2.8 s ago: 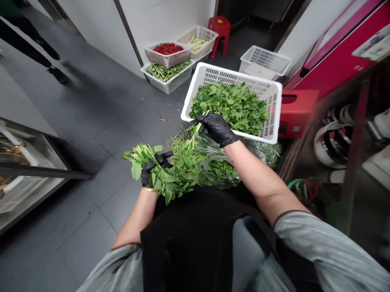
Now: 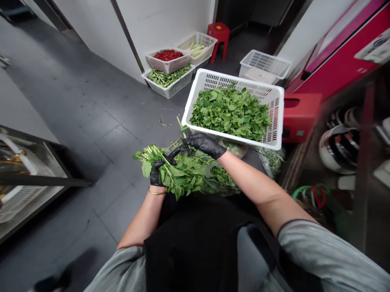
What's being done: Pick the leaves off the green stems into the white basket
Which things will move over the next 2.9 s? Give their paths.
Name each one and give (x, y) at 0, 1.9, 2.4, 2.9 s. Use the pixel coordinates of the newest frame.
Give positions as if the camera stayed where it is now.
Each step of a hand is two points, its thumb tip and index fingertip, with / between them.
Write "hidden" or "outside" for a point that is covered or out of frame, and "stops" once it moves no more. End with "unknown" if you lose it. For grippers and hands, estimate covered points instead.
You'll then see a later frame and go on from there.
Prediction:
bunch of leafy green stems: (171, 168) hidden (175, 176) (180, 179)

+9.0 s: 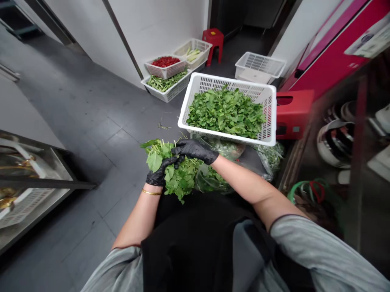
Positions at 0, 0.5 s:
bunch of leafy green stems: (172, 164) (172, 173)
left hand: (177, 157)/(172, 151) (181, 169)/(175, 157)
right hand: (172, 151)/(177, 153) (182, 145)/(188, 150)

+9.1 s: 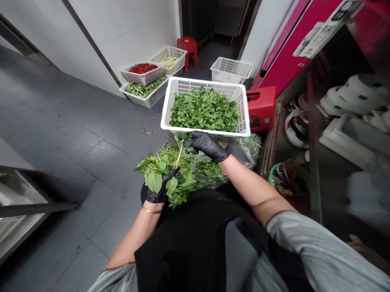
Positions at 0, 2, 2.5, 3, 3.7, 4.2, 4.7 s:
bunch of leafy green stems: hidden (163, 160) (172, 162) (172, 163) (171, 162) (171, 165) (172, 167)
right hand: (182, 143)/(182, 141) (181, 159)/(184, 159) (177, 144)/(174, 145) (182, 152)/(183, 155) (184, 152)/(183, 149) (203, 129)/(203, 136) (179, 158)/(180, 160)

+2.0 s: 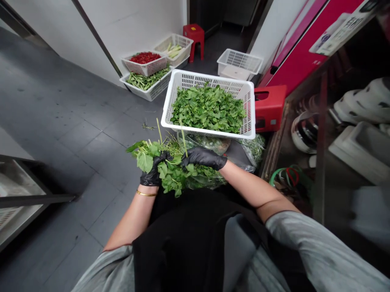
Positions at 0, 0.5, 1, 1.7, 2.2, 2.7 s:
bunch of leafy green stems: (161, 163) (171, 166) (170, 166) (170, 166) (170, 168) (170, 170)
right hand: (181, 163)/(184, 164) (177, 147)/(173, 148) (182, 155)/(183, 158) (184, 157)/(184, 153) (206, 132)/(206, 139) (179, 160)/(179, 162)

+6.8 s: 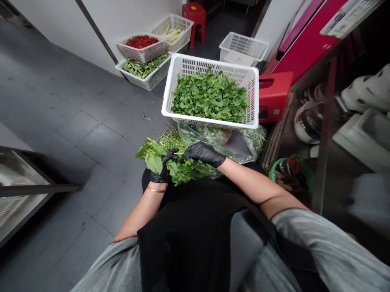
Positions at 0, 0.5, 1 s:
right hand: (181, 156)/(185, 159) (184, 113)/(189, 114) (179, 141)/(185, 147)

